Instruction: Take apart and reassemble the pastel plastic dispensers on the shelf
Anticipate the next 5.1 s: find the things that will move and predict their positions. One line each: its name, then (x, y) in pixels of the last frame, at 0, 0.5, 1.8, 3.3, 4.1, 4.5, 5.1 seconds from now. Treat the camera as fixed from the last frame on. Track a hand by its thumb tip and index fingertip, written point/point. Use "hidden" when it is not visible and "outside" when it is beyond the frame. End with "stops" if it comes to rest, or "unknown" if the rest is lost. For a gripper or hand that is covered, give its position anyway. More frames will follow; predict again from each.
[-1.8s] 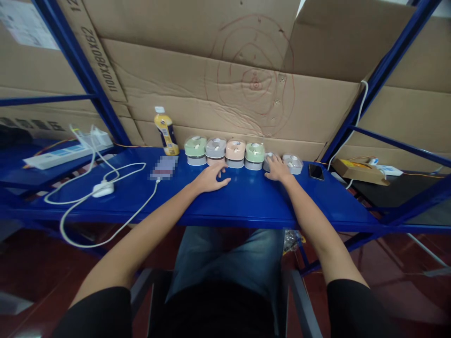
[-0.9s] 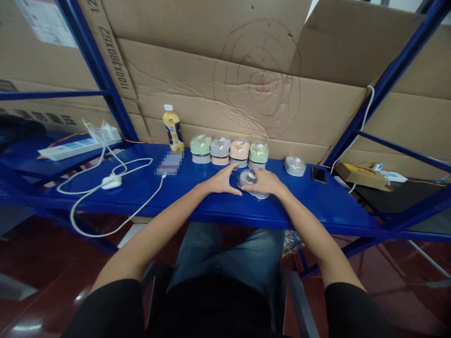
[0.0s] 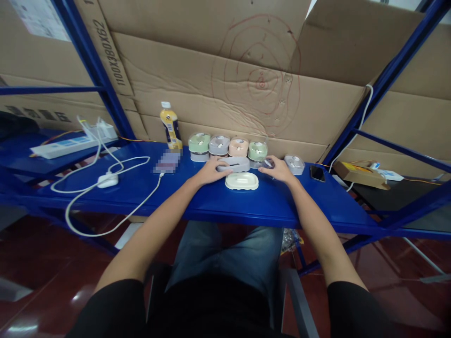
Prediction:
grey plastic dispenser: (234, 164) (234, 168) (244, 177) (280, 171) (270, 161) stops
green plastic dispenser: (258, 150) (258, 150) (258, 150) (258, 150) (256, 151) (266, 139) (240, 176)
left hand: (233, 171)/(230, 169) (234, 176)/(231, 162) (246, 192)/(244, 162) (241, 185)/(240, 169) (241, 184)/(240, 171) (241, 169)/(238, 162) (238, 187)/(238, 164)
right hand: (258, 170)/(263, 160) (259, 172)/(262, 159) (241, 191)/(235, 168) (273, 177)/(287, 173) (253, 163)/(255, 146) (266, 148)/(274, 130) (242, 188)/(239, 166)

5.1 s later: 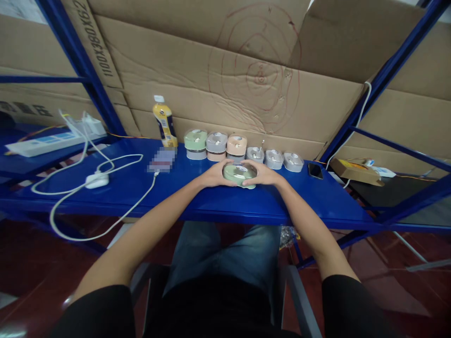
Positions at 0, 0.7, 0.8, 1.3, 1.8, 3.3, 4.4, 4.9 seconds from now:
green plastic dispenser: (240, 175) (235, 166) (229, 163) (239, 173) (244, 177) (296, 154) stops
grey plastic dispenser: (255, 155) (255, 155) (255, 155) (255, 155) (255, 155) (255, 155) (240, 176) (244, 175)
left hand: (237, 185)/(236, 162) (233, 173)/(230, 170) (228, 171)/(223, 167) (239, 180)/(234, 160) (242, 192)/(238, 156) (236, 172)/(233, 155) (240, 191)/(242, 161) (242, 184)/(242, 177)
right hand: (242, 186)/(238, 164) (257, 164)/(258, 161) (258, 168)/(259, 160) (256, 165)/(258, 150) (244, 184)/(238, 165) (272, 149)/(282, 136) (235, 188)/(232, 165) (257, 164)/(260, 152)

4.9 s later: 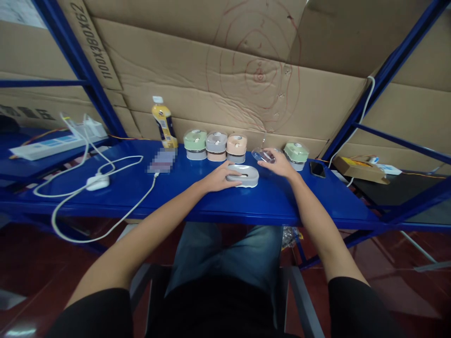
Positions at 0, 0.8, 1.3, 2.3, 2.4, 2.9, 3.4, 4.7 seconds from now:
grey plastic dispenser: (242, 175) (239, 170) (243, 175) (242, 174) (242, 174) (260, 166) (257, 157) (256, 155)
peach plastic dispenser: (237, 145) (237, 145) (237, 145) (237, 145) (237, 145) (237, 145) (237, 144) (237, 178)
left hand: (242, 184)/(242, 177) (240, 180)/(235, 174) (243, 190)/(238, 160) (241, 188)/(239, 160) (241, 187)/(237, 161) (236, 173)/(237, 162) (245, 160)/(247, 142) (235, 189)/(234, 161)
right hand: (257, 163)/(260, 151) (254, 170)/(253, 152) (242, 183)/(238, 162) (243, 190)/(236, 163) (246, 190)/(239, 163) (250, 172)/(263, 161) (255, 166)/(256, 163) (238, 175)/(239, 160)

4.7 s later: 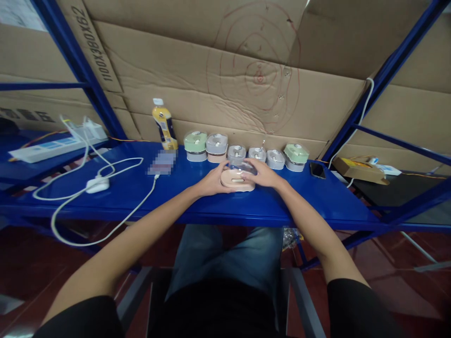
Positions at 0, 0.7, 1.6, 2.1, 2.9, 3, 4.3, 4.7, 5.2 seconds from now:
peach plastic dispenser: (237, 179) (221, 167) (241, 177) (240, 177) (276, 151) stops
grey plastic dispenser: (237, 154) (237, 154) (237, 154) (237, 154) (236, 153) (236, 153) (236, 164) (233, 174) (239, 178)
left hand: (236, 191)/(234, 162) (223, 172)/(216, 173) (240, 191)/(238, 161) (236, 189)/(236, 164) (245, 169)/(247, 152) (245, 170)/(246, 151) (239, 174)/(236, 163) (232, 187)/(235, 164) (236, 186)/(240, 179)
right hand: (239, 177)/(240, 162) (255, 179)/(257, 165) (235, 186)/(235, 167) (244, 191)/(237, 166) (269, 153)/(284, 147) (268, 153)/(284, 148) (263, 154)/(271, 148) (231, 190)/(231, 165) (254, 160)/(256, 153)

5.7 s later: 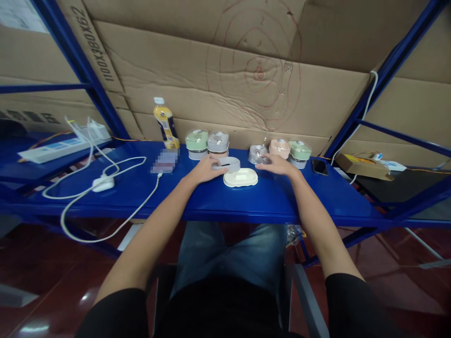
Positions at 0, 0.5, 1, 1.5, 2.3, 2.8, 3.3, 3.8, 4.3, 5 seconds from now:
grey plastic dispenser: (227, 165) (241, 172) (238, 173) (239, 155) stops
grey plastic dispenser: (218, 142) (218, 142) (218, 142) (218, 142) (224, 145) (245, 174) (241, 177) (234, 164) (222, 160) (240, 176)
left hand: (226, 170)/(220, 169) (242, 185)/(236, 156) (233, 185)/(233, 165) (240, 161)/(238, 154) (226, 156)/(231, 140) (235, 184)/(247, 172) (238, 190)/(240, 164) (234, 177)/(235, 170) (225, 168)/(220, 161) (241, 192)/(238, 161)
right hand: (254, 166)/(258, 158) (240, 183)/(236, 162) (241, 182)/(237, 162) (250, 161)/(251, 158) (252, 155)/(254, 152) (242, 187)/(236, 164) (245, 169)/(246, 150) (253, 160)/(257, 147) (246, 177)/(244, 158) (238, 188)/(231, 167)

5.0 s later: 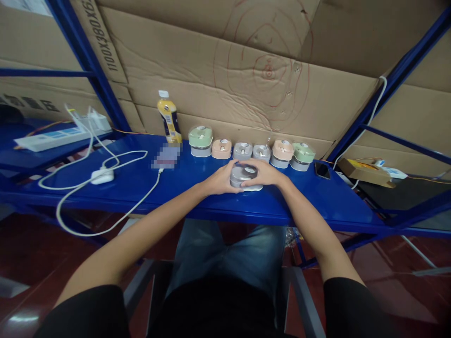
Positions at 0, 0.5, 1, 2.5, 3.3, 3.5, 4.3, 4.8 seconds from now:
grey plastic dispenser: (244, 176) (243, 177) hidden (265, 146) stops
peach plastic dispenser: (221, 148) (221, 148) hidden (241, 174) (246, 172) (230, 162) (244, 175) (243, 175)
right hand: (241, 187)/(234, 165) (238, 190)/(233, 167) (282, 138)/(271, 141) (243, 179)/(243, 158) (259, 161)/(262, 153) (260, 165)/(262, 156) (240, 188)/(234, 163) (238, 187)/(235, 163)

